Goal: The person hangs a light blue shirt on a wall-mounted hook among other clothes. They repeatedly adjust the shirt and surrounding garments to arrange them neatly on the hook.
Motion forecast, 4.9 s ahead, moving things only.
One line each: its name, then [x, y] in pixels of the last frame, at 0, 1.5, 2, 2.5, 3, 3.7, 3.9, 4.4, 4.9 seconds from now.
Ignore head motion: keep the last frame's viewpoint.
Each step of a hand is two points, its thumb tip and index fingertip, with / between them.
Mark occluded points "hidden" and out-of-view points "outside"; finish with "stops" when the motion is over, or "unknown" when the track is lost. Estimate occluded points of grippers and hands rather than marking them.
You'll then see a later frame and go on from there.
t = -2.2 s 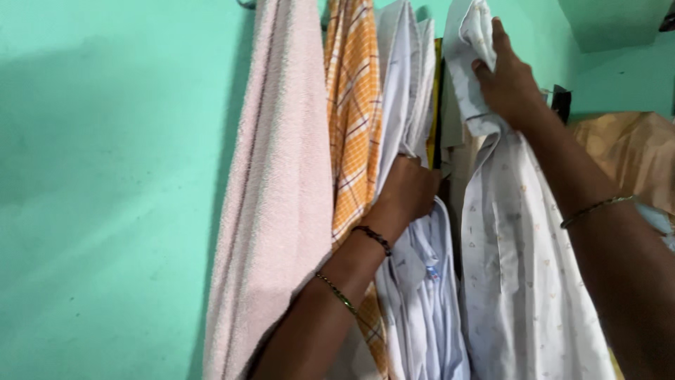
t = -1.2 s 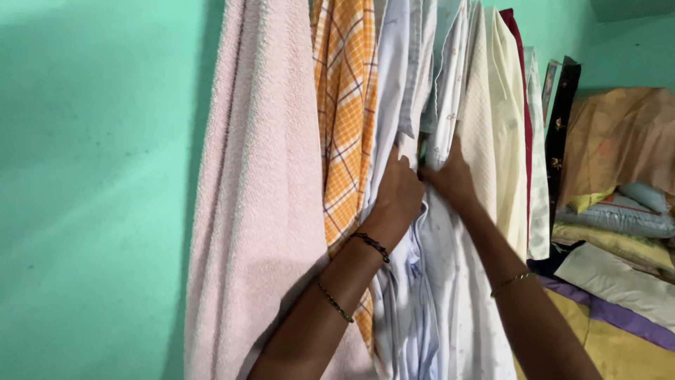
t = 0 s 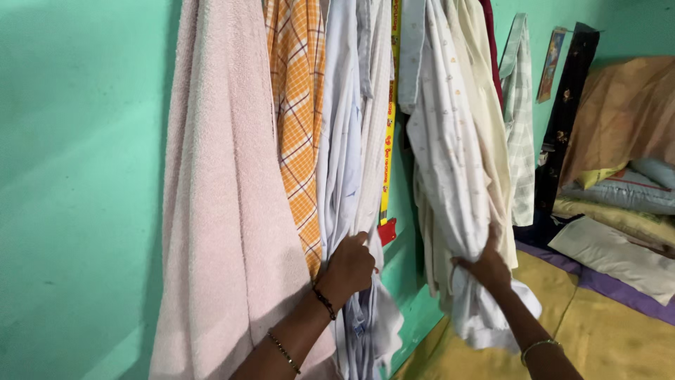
light blue sleeveless undershirt: [360, 332] [409, 300] [455, 323] [471, 343] [441, 319] [435, 229] [436, 209] [441, 207] [518, 253]
white shirt with small printed motifs: [451, 169] [472, 151] stops
pale grey fine-checked shirt: [372, 169] [406, 100] [406, 100] [406, 100] [406, 100] [406, 100] [406, 100] [418, 94] [479, 170]
left hand: [364, 272]/[361, 272] [436, 186]/[437, 186] [435, 169]/[436, 173] [469, 240]/[463, 215] [401, 178]/[415, 149] [348, 79]/outside [361, 83]/outside [373, 99]/[369, 16] [380, 93]/[374, 14]
right hand: [450, 261]/[493, 223] [423, 233]/[434, 200] [497, 233]/[493, 215] [472, 243]/[478, 256] [447, 175]/[438, 143] [406, 3]/[420, 20] outside outside outside

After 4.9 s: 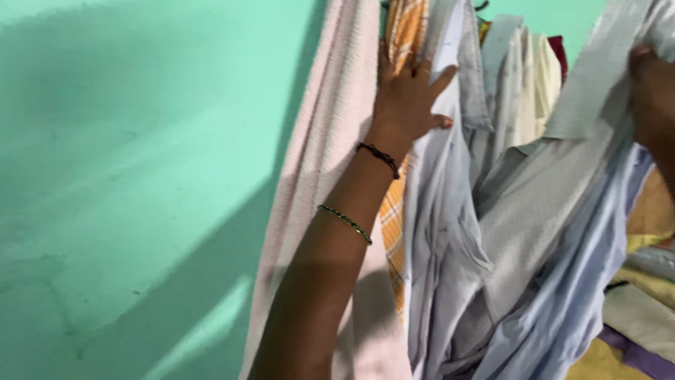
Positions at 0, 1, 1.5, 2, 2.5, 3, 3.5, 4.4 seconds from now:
light blue sleeveless undershirt: [570, 290] outside outside [603, 356] [508, 250] [466, 173] [458, 146] [479, 137]
pale grey fine-checked shirt: [538, 201] outside stops
left hand: [452, 126]/[455, 64] [562, 192]/[564, 174] [571, 167]/[556, 163] [554, 133]/[535, 122] [492, 91]/[506, 75] [469, 26]/outside [460, 5]/[462, 0] [472, 174]/[469, 135]
right hand: [629, 39]/[634, 47] [644, 146]/[647, 179] [600, 176]/[599, 177] [582, 140]/[583, 138] [530, 72]/[535, 60] outside outside/[484, 7] [448, 180]/[452, 161]

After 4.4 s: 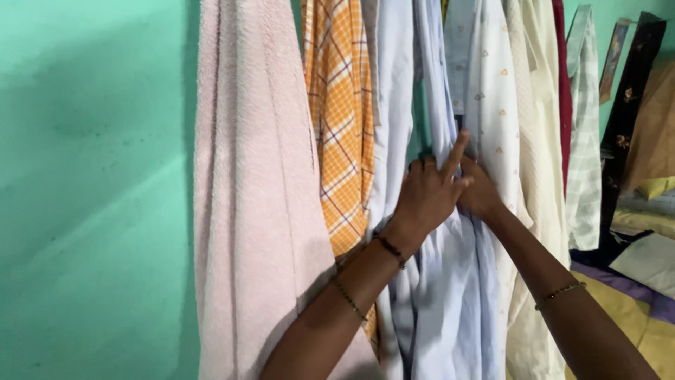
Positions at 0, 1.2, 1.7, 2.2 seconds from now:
light blue sleeveless undershirt: [454, 243] [525, 339] stops
white shirt with small printed motifs: [494, 158] [531, 199] [528, 220] [543, 236]
left hand: [469, 180]/[460, 135] [432, 348]/[422, 321] outside [469, 303]/[473, 265]
right hand: [443, 180]/[446, 155] [472, 292]/[473, 249] [500, 317]/[503, 276] [470, 326]/[485, 285]

